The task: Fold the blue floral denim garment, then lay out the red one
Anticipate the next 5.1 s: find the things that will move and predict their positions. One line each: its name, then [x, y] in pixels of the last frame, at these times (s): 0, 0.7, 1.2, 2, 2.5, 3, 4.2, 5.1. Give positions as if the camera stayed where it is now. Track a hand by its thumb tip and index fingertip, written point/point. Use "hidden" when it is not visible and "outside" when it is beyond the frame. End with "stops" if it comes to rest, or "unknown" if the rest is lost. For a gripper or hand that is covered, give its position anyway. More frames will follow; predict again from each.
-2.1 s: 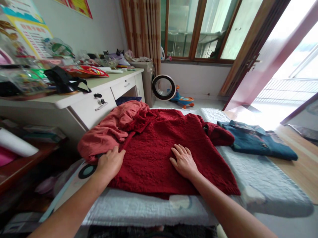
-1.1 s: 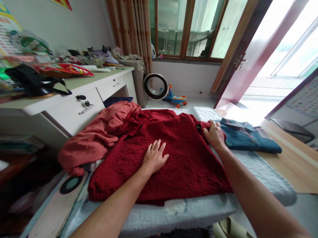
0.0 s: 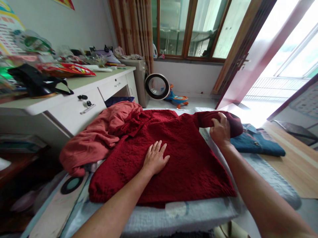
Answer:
left hand: [168, 156]/[165, 144] [168, 156]/[165, 144] [168, 156]/[166, 144] [167, 156]/[166, 144] [168, 156]/[166, 144] [168, 156]/[166, 144] [167, 159]/[167, 150] [170, 186]/[169, 168]
right hand: [213, 127]/[210, 121] [199, 124]/[200, 118] [212, 113]/[211, 112] [190, 129]/[188, 127] [197, 127]/[200, 129] [202, 131]/[202, 132] [189, 159]/[191, 150] [196, 161]/[198, 153]

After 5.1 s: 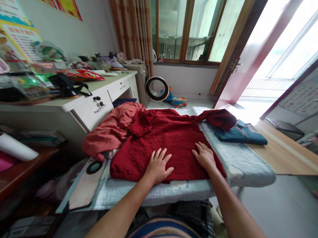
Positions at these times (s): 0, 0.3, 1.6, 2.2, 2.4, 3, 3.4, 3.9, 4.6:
dark red shirt: [168, 143] [168, 143] [165, 143] [164, 143] [165, 145] [164, 144] [162, 142] [161, 138] [164, 138]
left hand: [173, 168]/[172, 155] [173, 168]/[172, 155] [126, 115]/[130, 111] [137, 120]/[139, 111] [131, 124]/[131, 119] [175, 128]/[176, 129] [175, 132]/[176, 131] [175, 129]/[176, 129] [169, 122]/[169, 125]

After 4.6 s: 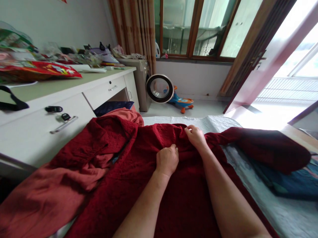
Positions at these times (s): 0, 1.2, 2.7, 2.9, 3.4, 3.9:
dark red shirt: [168, 178] [174, 182] [174, 181] [174, 181] [174, 177] [173, 178]
left hand: [177, 148]/[176, 151] [163, 147]/[164, 132] [165, 138]/[167, 133] [167, 139]/[169, 131] [165, 149]/[165, 143] [165, 150]/[164, 142]
right hand: [185, 129]/[185, 131] [191, 142]/[184, 137] [195, 128]/[191, 125] [187, 131]/[183, 126] [193, 130]/[194, 121] [186, 134]/[188, 128]

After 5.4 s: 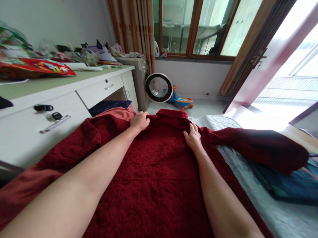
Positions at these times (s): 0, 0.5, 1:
left hand: [148, 117]/[148, 116] [143, 112]/[142, 111] [160, 129]/[157, 125]

